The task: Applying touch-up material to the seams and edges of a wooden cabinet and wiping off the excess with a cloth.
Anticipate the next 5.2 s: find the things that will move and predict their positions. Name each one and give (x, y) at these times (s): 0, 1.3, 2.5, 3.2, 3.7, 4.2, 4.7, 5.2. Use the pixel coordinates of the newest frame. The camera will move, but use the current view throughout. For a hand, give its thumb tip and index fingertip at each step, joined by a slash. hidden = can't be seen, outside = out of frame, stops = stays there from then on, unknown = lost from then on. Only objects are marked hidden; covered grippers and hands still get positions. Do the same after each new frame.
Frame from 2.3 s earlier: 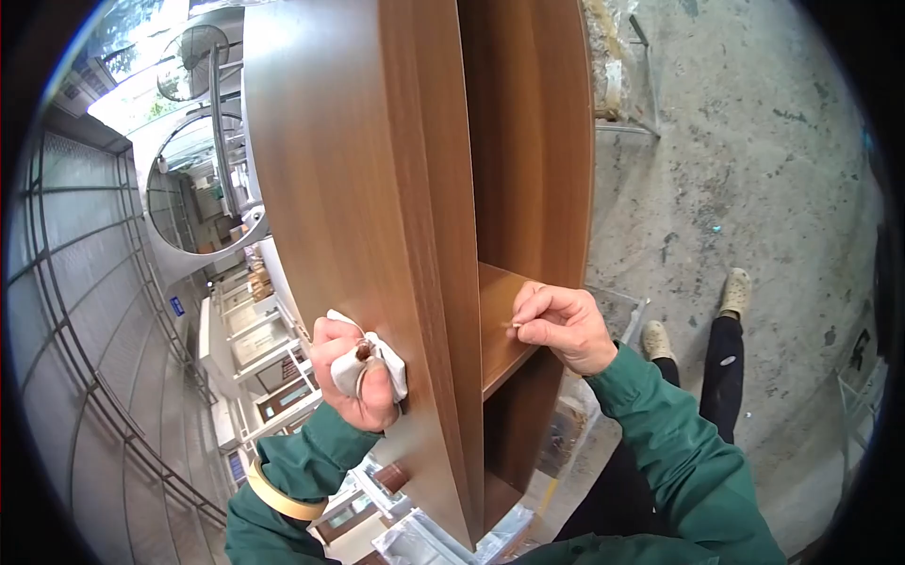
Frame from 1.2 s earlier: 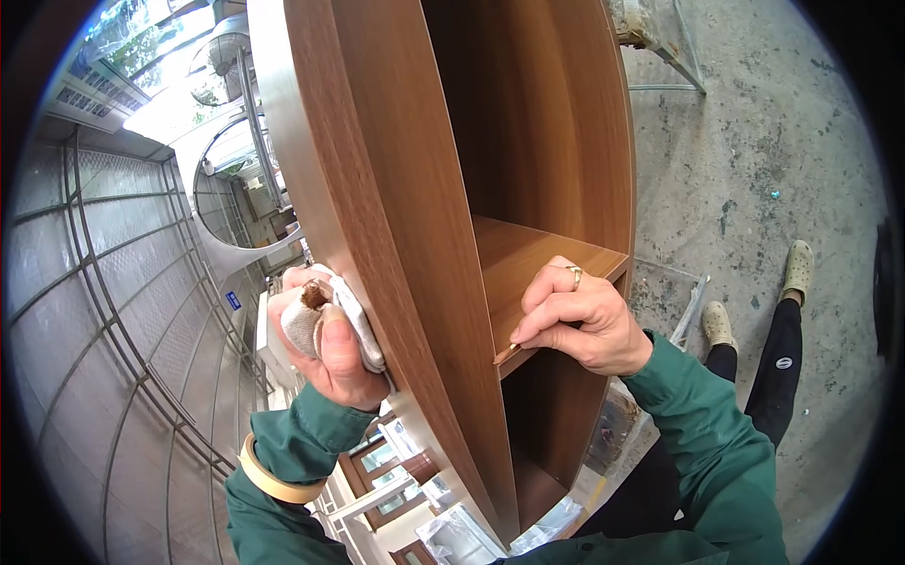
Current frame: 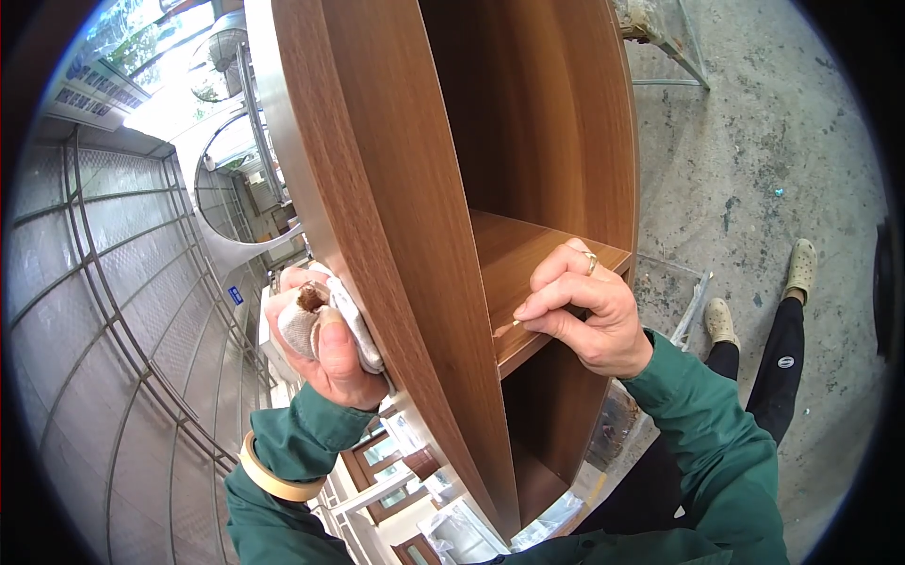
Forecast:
brown-stained cotton swab: (511, 326) (509, 288) (480, 204) (467, 171) (472, 198) (483, 226) (483, 244) (482, 254)
left hand: (326, 312)/(317, 288) (323, 313)/(310, 280) (336, 332)/(316, 300) (337, 324)/(321, 300) (333, 319)/(317, 296) (334, 318)/(320, 298) (330, 321)/(315, 297) (324, 318)/(313, 296)
right hand: (525, 324)/(524, 319) (525, 289)/(523, 287) (495, 202)/(494, 201) (491, 176)/(486, 173) (494, 198)/(490, 197) (500, 226)/(497, 224) (498, 238)/(495, 238) (499, 251)/(495, 248)

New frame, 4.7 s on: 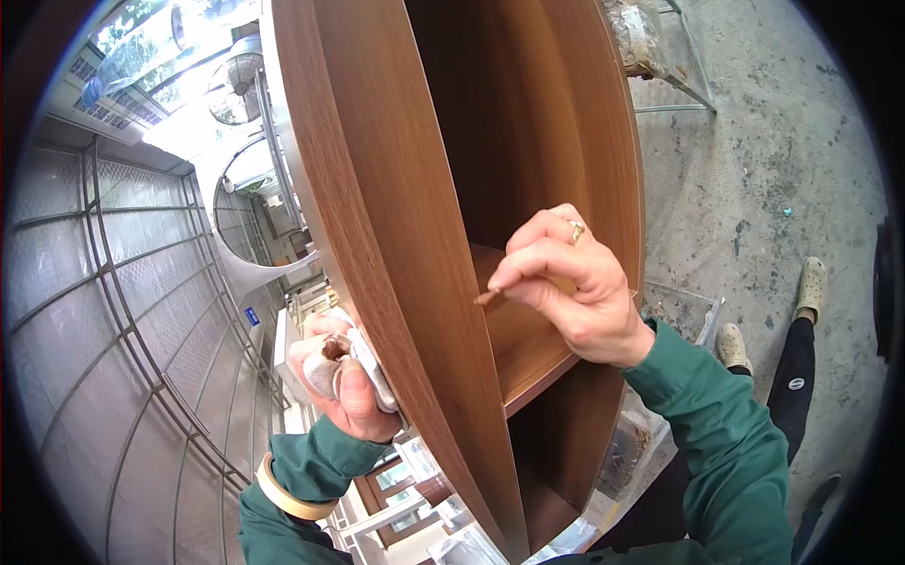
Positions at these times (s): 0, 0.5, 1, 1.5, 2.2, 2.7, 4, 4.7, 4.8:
brown-stained cotton swab: (492, 294) (491, 302) (495, 310) (495, 314) (505, 351) (506, 360) (513, 394) (518, 403) (527, 402)
right hand: (506, 288)/(502, 289) (507, 299)/(503, 298) (512, 303)/(511, 304) (522, 308)/(513, 308) (536, 339)/(520, 342) (535, 347)/(519, 351) (545, 382)/(526, 388) (555, 389)/(538, 396) (562, 395)/(544, 398)

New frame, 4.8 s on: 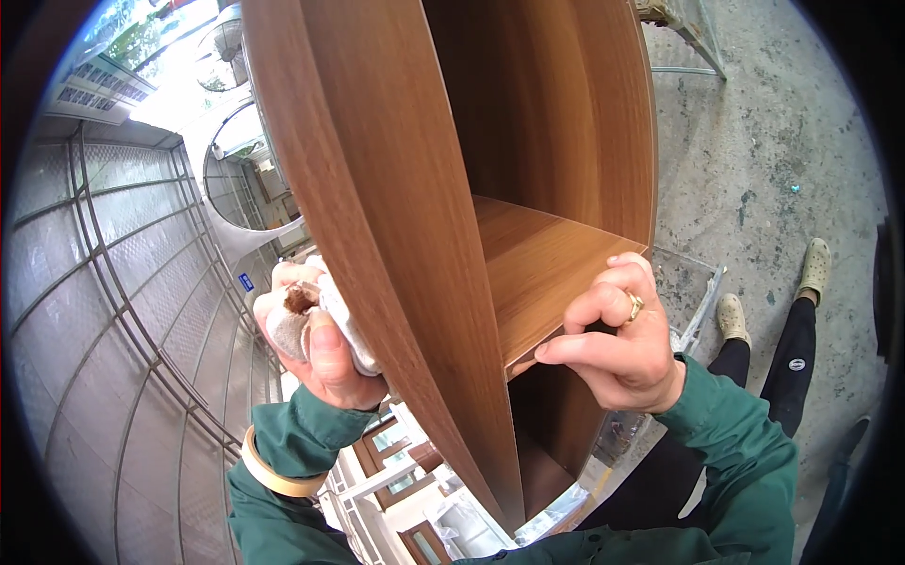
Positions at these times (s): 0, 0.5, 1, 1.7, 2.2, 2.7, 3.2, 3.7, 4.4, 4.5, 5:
brown-stained cotton swab: (527, 363) (538, 364) (529, 353) (531, 372) (528, 358) (527, 364) (527, 359) (525, 358) (550, 338) (546, 354) (533, 370)
white wiping cloth: (314, 319) (339, 295) (339, 285) (338, 284) (333, 282) stops
left hand: (314, 310)/(306, 290) (340, 280)/(332, 255) (320, 273)/(323, 240) (318, 273)/(320, 239) (313, 274)/(309, 236) (323, 281)/(318, 240) stops
right hand: (566, 356)/(547, 359) (550, 373)/(553, 370) (534, 360)/(542, 358) (530, 369)/(546, 379) (526, 359)/(542, 369) (526, 368)/(544, 380) (525, 358)/(541, 372) (528, 358)/(542, 372) (549, 344)/(563, 352) (547, 358)/(560, 361) (534, 372)/(546, 369)

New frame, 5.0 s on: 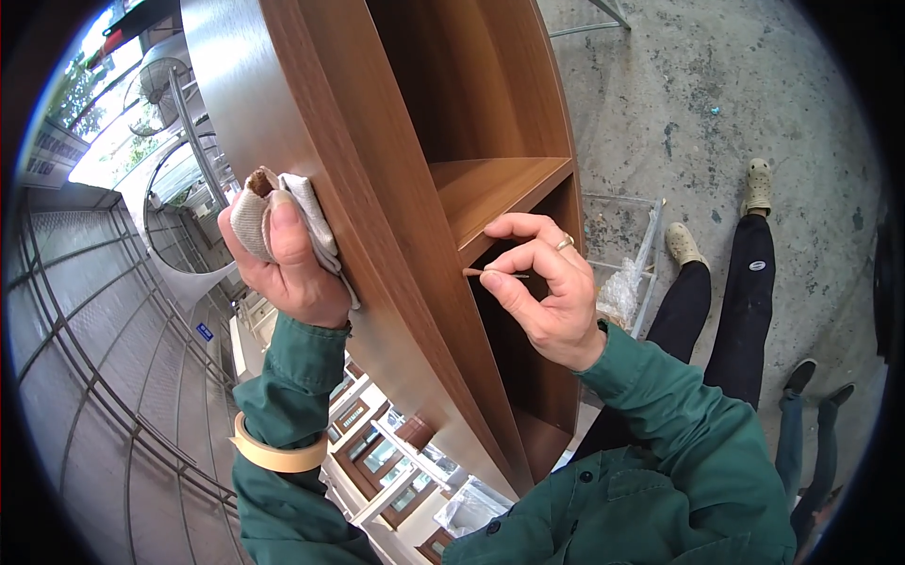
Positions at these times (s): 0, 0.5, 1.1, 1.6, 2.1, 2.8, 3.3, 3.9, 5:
brown-stained cotton swab: (489, 273) (490, 275) (547, 266) (668, 306) (728, 377) hidden outside outside outside
white wiping cloth: (284, 218) (281, 219) (294, 207) (340, 153) (341, 128) (615, 533) (562, 498) (540, 482) (496, 437)
left hand: (272, 205)/(265, 180) (265, 205)/(261, 176) (284, 190)/(279, 172) (334, 144)/(316, 140) (330, 122)/(313, 122) (589, 541)/(581, 548) (540, 445)/(541, 430) (522, 464)/(525, 448) (442, 389)/(421, 390)
right hand: (491, 275)/(502, 268) (490, 285)/(502, 279) (551, 270)/(548, 267) (680, 323)/(667, 298) (732, 388)/(721, 379) unknown

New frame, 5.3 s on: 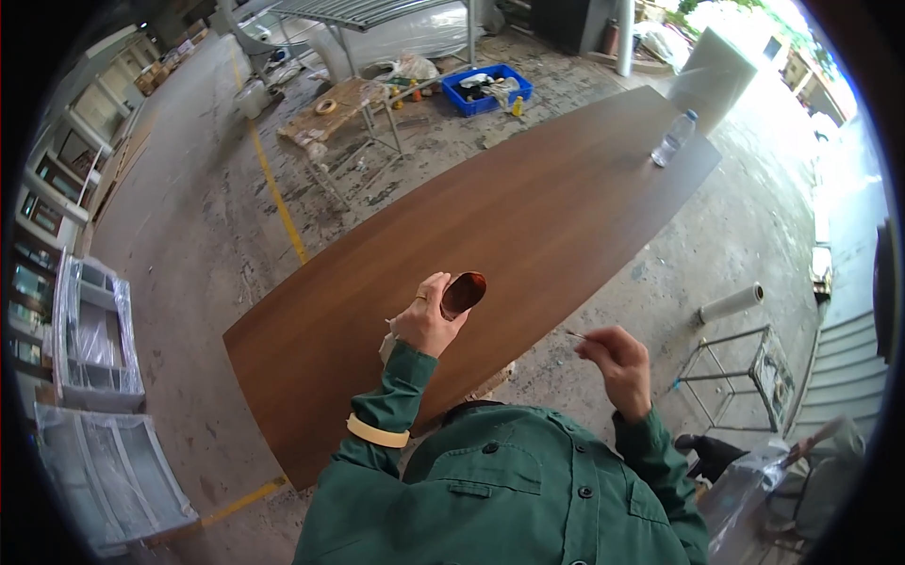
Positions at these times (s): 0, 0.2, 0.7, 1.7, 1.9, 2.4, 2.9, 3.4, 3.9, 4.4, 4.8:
brown-stained cotton swab: (578, 335) (541, 320) hidden hidden (581, 326) (591, 321) (641, 340) (702, 364) (743, 317) (739, 269) (740, 233)
white wiping cloth: (390, 343) (413, 325) (448, 314) (469, 309) (474, 308) (488, 303) (477, 323) (456, 330) (550, 320) (675, 272) (695, 203)
small brown stain cup: (462, 292) (501, 299) (536, 309) (560, 315) (564, 315) (570, 312) (511, 239) (482, 238) (513, 242) stops
left hand: (465, 306)/(445, 275) (492, 314)/(488, 276) (529, 325)/(537, 284) (551, 328)/(559, 292) (551, 329)/(562, 292) (560, 326)/(570, 289) (523, 262)/(506, 230) (487, 262)/(450, 221) (536, 261)/(507, 241) (667, 236)/(660, 218) (688, 186)/(685, 178)
right hand: (588, 346)/(586, 338) (565, 327)/(557, 316) (556, 331)/(556, 323) (588, 339)/(582, 329) (594, 335)/(591, 330) (601, 331)/(600, 330) (645, 356)/(644, 354) (700, 378)/(704, 379) (742, 326)/(743, 324) (741, 274)/(738, 271) (743, 236)/(740, 235)

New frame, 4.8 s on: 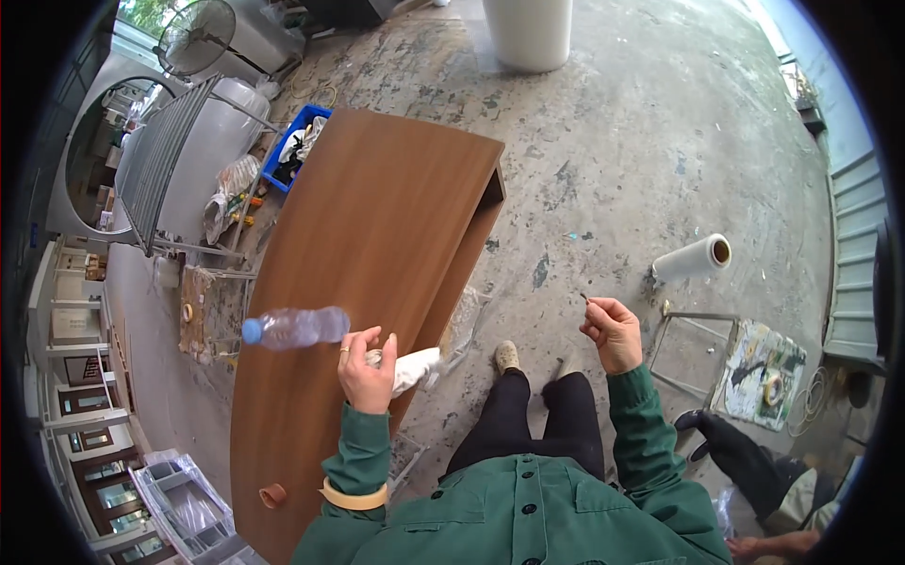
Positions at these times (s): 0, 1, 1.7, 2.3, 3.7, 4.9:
brown-stained cotton swab: (587, 299) (503, 158) (485, 146) (481, 149) (471, 149) (479, 162)
white wiping cloth: (410, 369) (403, 362) (398, 367) (387, 372) (397, 373) (398, 372)
left hand: (391, 341)/(377, 333) (368, 337)/(363, 346) (369, 323)/(361, 337) (349, 338)/(350, 351) (361, 353)/(356, 362) (361, 350)/(355, 357)
right hand: (592, 306)/(588, 301) (508, 163)/(506, 162) (493, 145)/(489, 145) (489, 149)/(484, 149) (475, 149)/(474, 148) (484, 162)/(486, 159)

